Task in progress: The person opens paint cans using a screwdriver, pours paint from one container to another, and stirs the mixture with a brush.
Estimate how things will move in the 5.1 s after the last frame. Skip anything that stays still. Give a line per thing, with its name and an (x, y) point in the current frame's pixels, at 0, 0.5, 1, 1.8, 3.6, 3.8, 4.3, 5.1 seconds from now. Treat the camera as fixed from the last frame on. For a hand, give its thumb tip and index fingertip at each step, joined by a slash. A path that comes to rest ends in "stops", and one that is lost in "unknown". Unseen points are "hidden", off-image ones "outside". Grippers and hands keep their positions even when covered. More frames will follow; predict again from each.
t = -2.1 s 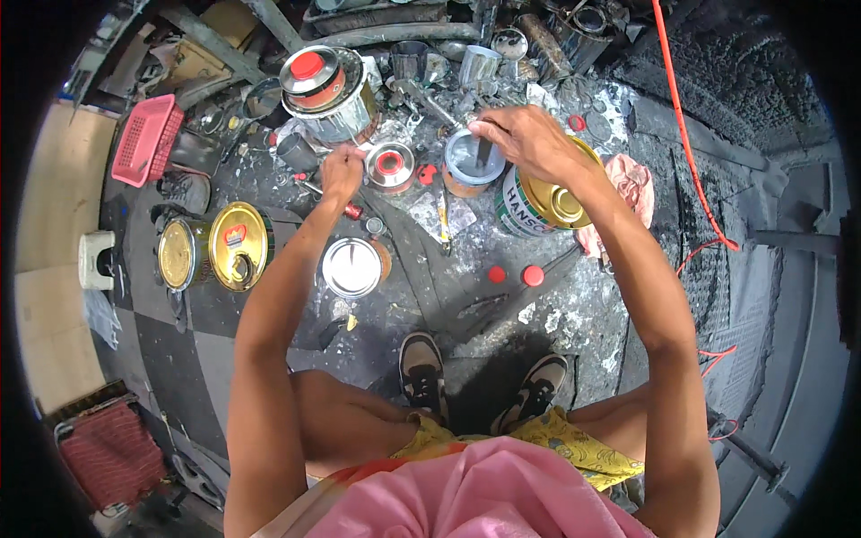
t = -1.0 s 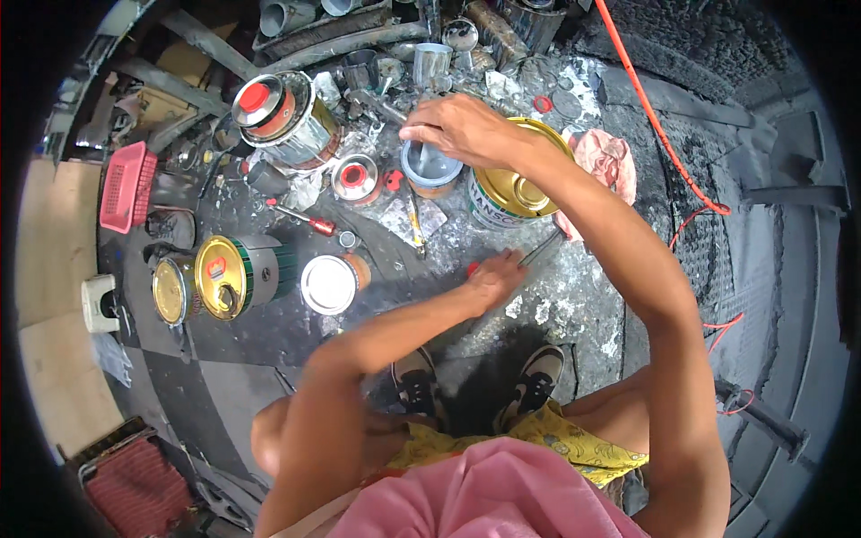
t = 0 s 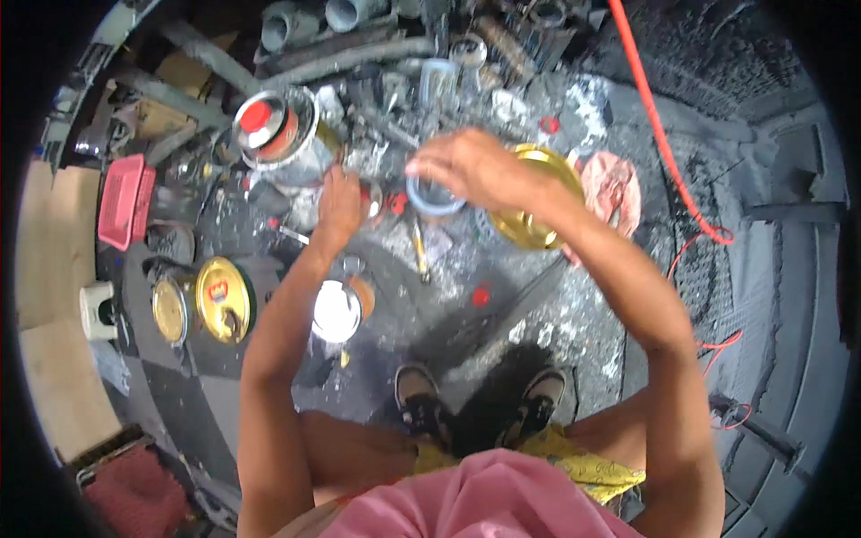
dark flat stirring stick: (439, 169) (435, 155) (432, 141) stops
red plastic cap: (353, 202) (353, 202) (353, 202) hidden (330, 228) stops
small orange paint can: (346, 307) (346, 307) (346, 307) (346, 307) (407, 339) (419, 323) (417, 313) (412, 317)
round silver can lid: (335, 311) (335, 311) (335, 311) (335, 311) (394, 337) (409, 321) (409, 312) (410, 314)
small metal prying tool: (466, 332) (466, 332) (466, 332) (466, 332) (466, 332) (466, 332) (459, 326) (443, 314)
left hand: (367, 199)/(352, 176) (379, 214)/(356, 184) (365, 211)/(348, 172) (350, 193)/(334, 177) (383, 366)/(401, 305) (398, 349)/(418, 290) (402, 340)/(409, 279) (415, 340)/(391, 274)
right hand: (411, 169)/(428, 168) (409, 172)/(423, 170) (455, 147)/(456, 130) (461, 258)/(465, 251) (580, 361)/(589, 355) (573, 342)/(575, 336) (471, 330)/(466, 320) (446, 316)/(459, 315)

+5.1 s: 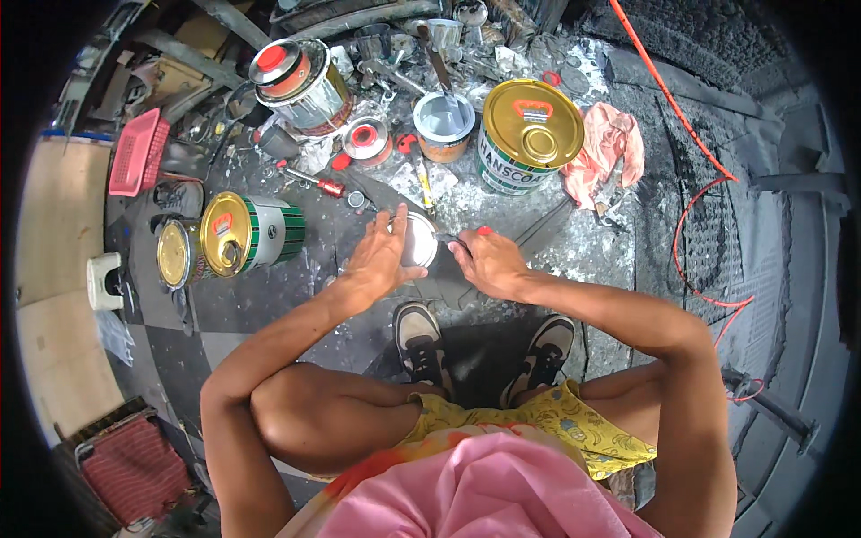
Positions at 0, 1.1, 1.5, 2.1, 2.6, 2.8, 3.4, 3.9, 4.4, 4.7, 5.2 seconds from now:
left hand: (420, 271)/(398, 202) (422, 271)/(401, 202) (414, 277)/(410, 204) (425, 276)/(415, 202) (422, 277)/(412, 203) (422, 276)/(414, 203) (405, 280)/(425, 211) (423, 280)/(406, 208) (421, 280)/(410, 209) (415, 278)/(406, 208) (400, 278)/(416, 211)

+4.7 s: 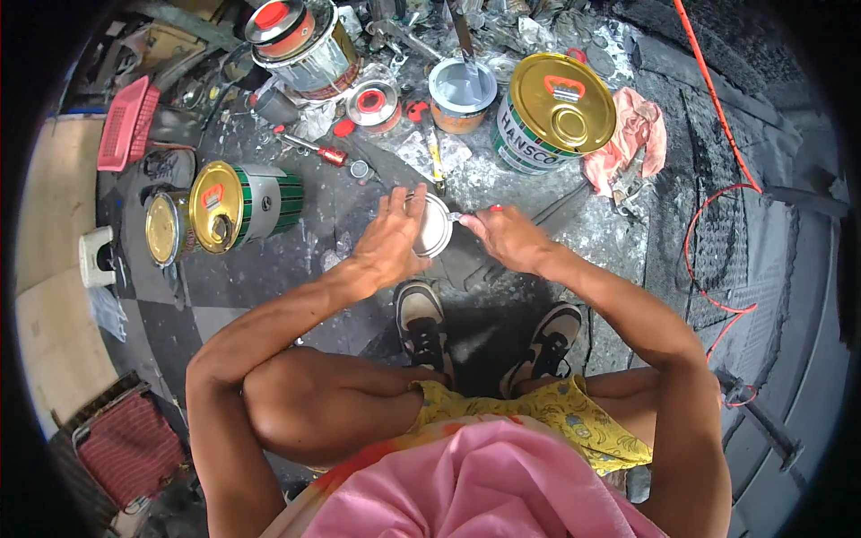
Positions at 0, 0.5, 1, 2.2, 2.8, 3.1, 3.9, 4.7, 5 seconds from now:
small orange paint can: (429, 227) (426, 233) (433, 225) (426, 222) (417, 228) (424, 225) (382, 234) (363, 249) (346, 238)
round silver can lid: (429, 226) (426, 232) (433, 224) (425, 219) (416, 227) (422, 224) (368, 230) (350, 249) (331, 238)
small metal prying tool: (456, 217) (455, 221) (464, 219) (453, 223) (438, 218) (445, 207) hidden (494, 235) (494, 235)
left hand: (423, 257)/(417, 181) (407, 256)/(429, 185) (434, 259)/(425, 177) (433, 253)/(426, 176) (423, 257)/(402, 180) (422, 257)/(406, 182) (367, 266)/(364, 189) (354, 282)/(343, 204) (337, 277)/(326, 190)
right hand: (466, 218)/(484, 228) (461, 223)/(479, 239) (467, 220)/(471, 249) (461, 220)/(467, 251) (445, 211)/(462, 240) (444, 201)/(459, 231) (488, 229)/(500, 202) (426, 71)/(383, 55) outside

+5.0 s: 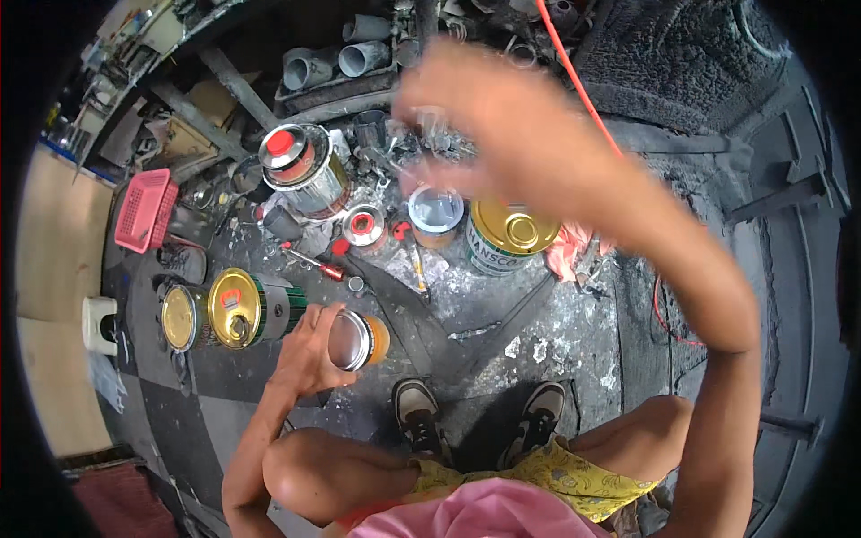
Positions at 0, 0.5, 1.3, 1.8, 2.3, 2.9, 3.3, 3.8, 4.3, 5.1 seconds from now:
dark flat stirring stick: (445, 167) (445, 167) (445, 167) (445, 167) (445, 167) (445, 167) (442, 175) (458, 196) (436, 194) (449, 200)
small orange paint can: (359, 340) (445, 313) (479, 288) (488, 283) (516, 251) (510, 250) stops
round silver can lid: (347, 340) (437, 308) (481, 288) (490, 284) (518, 249) (512, 246) (522, 246) (518, 247) (513, 247) (421, 297)
large Hanscoat can with gold top: (513, 230) (519, 227) (519, 225) (546, 215) (560, 195) stops
left hand: (352, 372)/(343, 301) (429, 343)/(428, 265) (474, 317)/(473, 258) (483, 313)/(485, 254) (507, 278)/(516, 221) (509, 271)/(512, 217) (516, 267)/(520, 219) (504, 250)/(531, 218) (510, 250)/(511, 244) (382, 275)/(371, 275)
right hand: (438, 171)/(431, 110) (518, 213)/(530, 187) (491, 204)/(518, 201) (537, 192)/(557, 188) (555, 168)/(575, 172) (514, 151)/(527, 133) (421, 150)/(431, 141) (460, 178)/(460, 169) (443, 175)/(449, 174) (440, 176)/(451, 177)

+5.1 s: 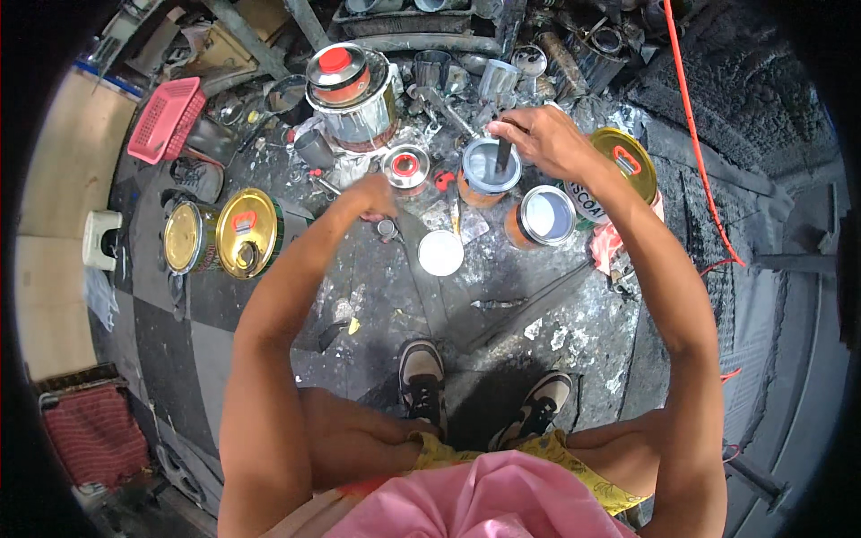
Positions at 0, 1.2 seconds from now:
left hand: (396, 222)/(384, 219) (403, 173)/(394, 164)

